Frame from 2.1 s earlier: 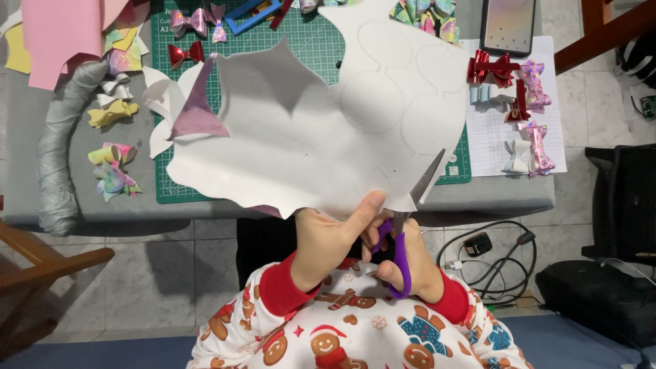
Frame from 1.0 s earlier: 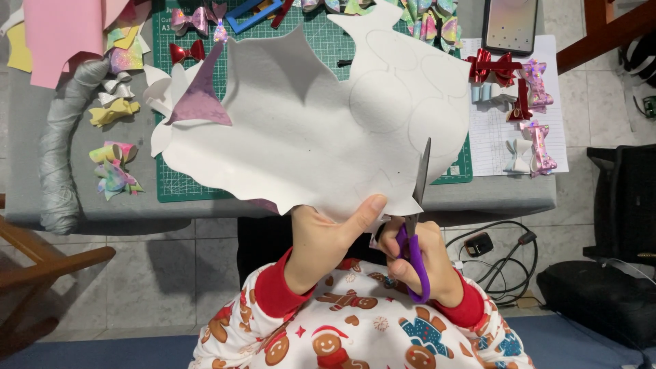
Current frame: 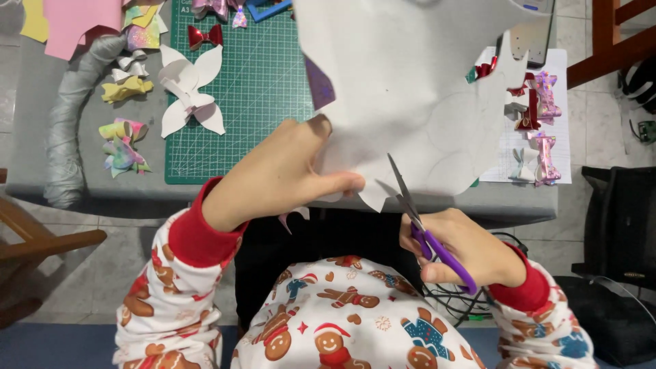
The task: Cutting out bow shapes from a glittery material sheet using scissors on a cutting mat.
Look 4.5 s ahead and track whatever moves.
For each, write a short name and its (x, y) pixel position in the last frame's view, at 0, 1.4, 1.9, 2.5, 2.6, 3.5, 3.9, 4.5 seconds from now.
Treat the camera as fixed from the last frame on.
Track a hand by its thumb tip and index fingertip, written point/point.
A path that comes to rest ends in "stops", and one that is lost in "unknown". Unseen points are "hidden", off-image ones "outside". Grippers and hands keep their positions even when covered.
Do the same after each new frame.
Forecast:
purple-handled scissors: (418, 223) (419, 231) (420, 231) (419, 232) (419, 232) (405, 230) (408, 231) (414, 228)
pink glitter sheet with white back: (405, 92) (434, 106) (443, 105) (457, 110) (457, 110) (390, 95) (377, 95) (372, 95)
left hand: (363, 185)/(320, 165) (358, 191)/(332, 156) (362, 195)/(345, 157) (360, 195)/(352, 152) (361, 196)/(355, 152) (385, 203)/(341, 199) (357, 219)/(389, 197) (380, 217)/(369, 202)
right hand: (423, 277)/(419, 255) (416, 283)/(442, 265) (419, 281)/(438, 259) (418, 283)/(445, 261) (418, 284)/(444, 261) (395, 273)/(382, 252) (392, 270)/(382, 253) (394, 267)/(395, 261)

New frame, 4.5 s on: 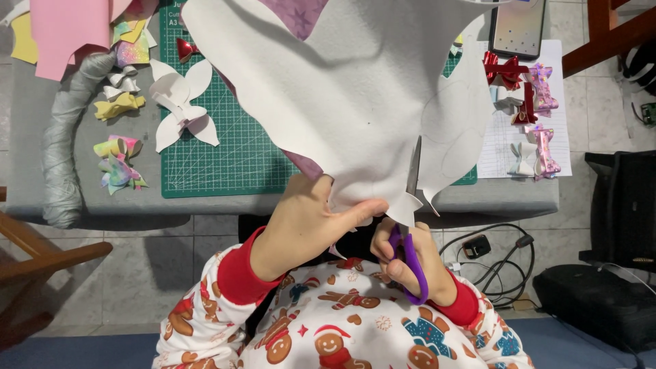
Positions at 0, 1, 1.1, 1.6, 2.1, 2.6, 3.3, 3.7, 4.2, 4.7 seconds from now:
purple-handled scissors: (406, 228) (414, 226) (415, 226) (413, 228) (391, 209) (380, 251) (381, 223) (373, 227) (373, 232) (375, 234)
pink glitter sheet with white back: (359, 97) (372, 109) (372, 109) (374, 113) (398, 137) (366, 161) (366, 168) (360, 169) (357, 173) (356, 173)
left hand: (373, 217)/(362, 203) (382, 220)/(336, 218) (382, 220)/(335, 220) (377, 220)/(330, 211) (380, 224)/(358, 217) (338, 197)/(344, 206) (337, 203)/(324, 182) (325, 211)/(317, 203) (320, 217)/(311, 221) (319, 218)/(311, 222)
right hand: (387, 267)/(390, 261) (400, 270)/(393, 250) (401, 271)/(391, 249) (395, 274)/(391, 259) (363, 240)/(370, 256) (385, 288)/(382, 289) (396, 242)/(396, 261) (392, 256)/(385, 261) (393, 268)/(388, 262) (385, 273)/(394, 261)

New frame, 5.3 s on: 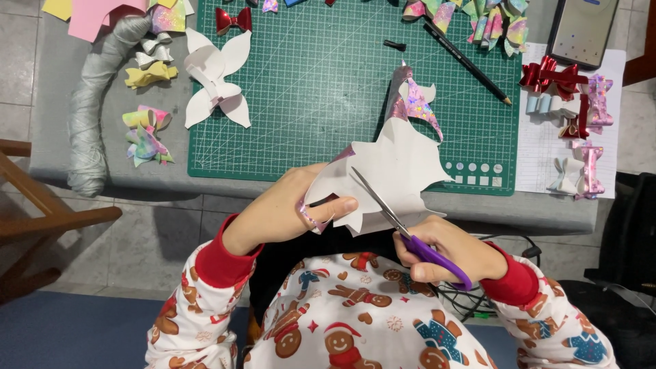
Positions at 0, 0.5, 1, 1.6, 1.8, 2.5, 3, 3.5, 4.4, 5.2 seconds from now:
purple-handled scissors: (404, 234) (404, 232) (397, 233) (401, 234) (401, 234) (403, 234) (414, 228) (420, 243) (424, 238) (428, 229)
pink glitter sheet with white back: (393, 169) (397, 166) (417, 173) (425, 171) (425, 171) (424, 173) (442, 172) (413, 176) stops
left hand: (351, 210)/(340, 211) (363, 198)/(358, 204) (373, 207)/(378, 185) (378, 212)/(370, 175) (377, 212)/(371, 176) (376, 213)/(366, 172) (392, 222)/(393, 213) (365, 192)/(379, 165) (356, 193)/(375, 186) (381, 182)/(383, 174)
right hand: (407, 275)/(422, 264) (403, 271)/(413, 264) (400, 274)/(381, 270) (397, 271)/(385, 271) (397, 269)/(387, 272) (397, 274)/(395, 277) (394, 265)/(399, 266) (412, 282)/(400, 272) (433, 289)/(420, 273) (422, 276)/(421, 267)

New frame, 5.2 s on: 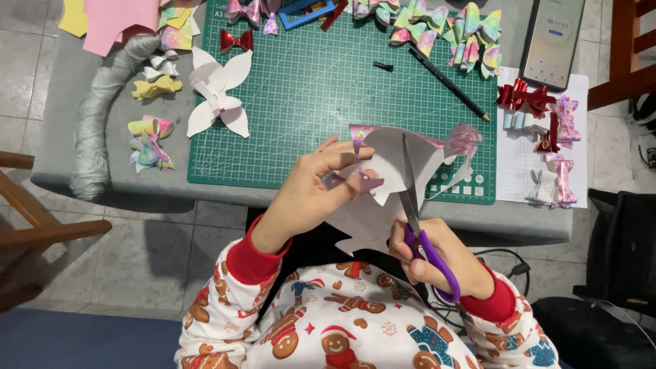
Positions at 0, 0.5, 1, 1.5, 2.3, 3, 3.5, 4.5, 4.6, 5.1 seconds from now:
purple-handled scissors: (415, 225) (414, 221) (417, 221) (416, 222) (421, 222) (423, 218) (427, 218) (402, 222) (403, 224) (398, 226)
pink glitter sheet with white back: (400, 174) (409, 170) (410, 170) (419, 174) (420, 178) (427, 181) (426, 183) (415, 191) (408, 190) (428, 189)
left hand: (370, 180)/(372, 174) (373, 175)/(365, 184) (368, 173)/(369, 180) (374, 182)/(371, 191) (374, 183)/(361, 197) (378, 189)/(377, 193) (378, 189)/(373, 193) (365, 185)/(379, 183) (359, 180)/(374, 175) (383, 198)/(379, 202)
right hand: (411, 269)/(410, 263) (412, 270)/(410, 256) (409, 273)/(420, 262) (411, 277)/(419, 257) (410, 275)/(428, 257) (417, 270)/(427, 247) (419, 269)/(434, 248) (392, 269)/(406, 262) (394, 274)/(409, 264) (389, 268)/(377, 258)

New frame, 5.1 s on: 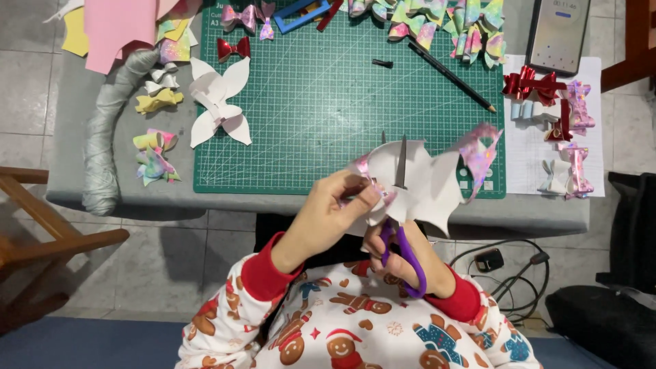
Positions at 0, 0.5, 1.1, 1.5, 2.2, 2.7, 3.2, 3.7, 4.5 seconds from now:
purple-handled scissors: (396, 223) (392, 234) (394, 239) (394, 241) (392, 238) stops
pink glitter sheet with white back: (425, 184) (424, 186) (429, 189) (431, 191) (431, 191) (440, 182) (440, 172) stops
left hand: (379, 195)/(376, 199) (379, 209)/(383, 212) (384, 218)/(379, 218) (381, 209)/(377, 210) (383, 203)/(376, 217) (377, 187)/(374, 201) (373, 204)/(375, 211) (375, 203)/(378, 209) (369, 203)/(377, 210)
right hand: (387, 266)/(377, 256) (373, 285)/(379, 265) (376, 283)/(385, 271) (371, 281)/(371, 255) (363, 275)/(378, 263) (378, 275)/(374, 261) (386, 271)/(367, 260) (386, 268)/(364, 249) (388, 269)/(377, 267)

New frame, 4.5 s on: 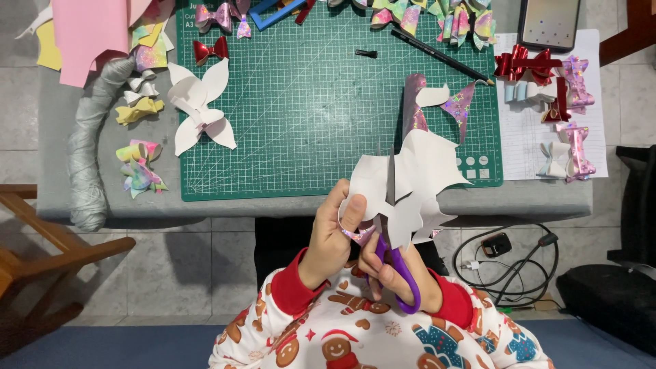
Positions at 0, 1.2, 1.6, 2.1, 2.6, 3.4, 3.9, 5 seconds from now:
purple-handled scissors: (387, 231) (399, 227) (401, 197) (396, 159) (376, 155) (472, 157) (458, 183) (412, 225)
pink glitter sheet with white back: (425, 169) (429, 172) (429, 168) (406, 158) (370, 120) stops
white-backed pink bow cutout: hidden hidden hidden hidden (313, 113) (381, 176) (372, 173) (382, 182)
left hand: (359, 202)/(369, 208) (357, 201)/(365, 207) (369, 185)/(372, 202) (355, 133)/(363, 153) (304, 121)/(315, 122) (324, 162)/(386, 168) (399, 182)/(381, 195) (391, 196)/(392, 186)
right hand: (383, 268)/(374, 266) (388, 264)/(378, 251) (394, 236)/(381, 240) (383, 190)/(374, 203) (361, 190)/(371, 201) (424, 178)/(425, 183) (424, 209)/(422, 218) (394, 274)/(402, 257)

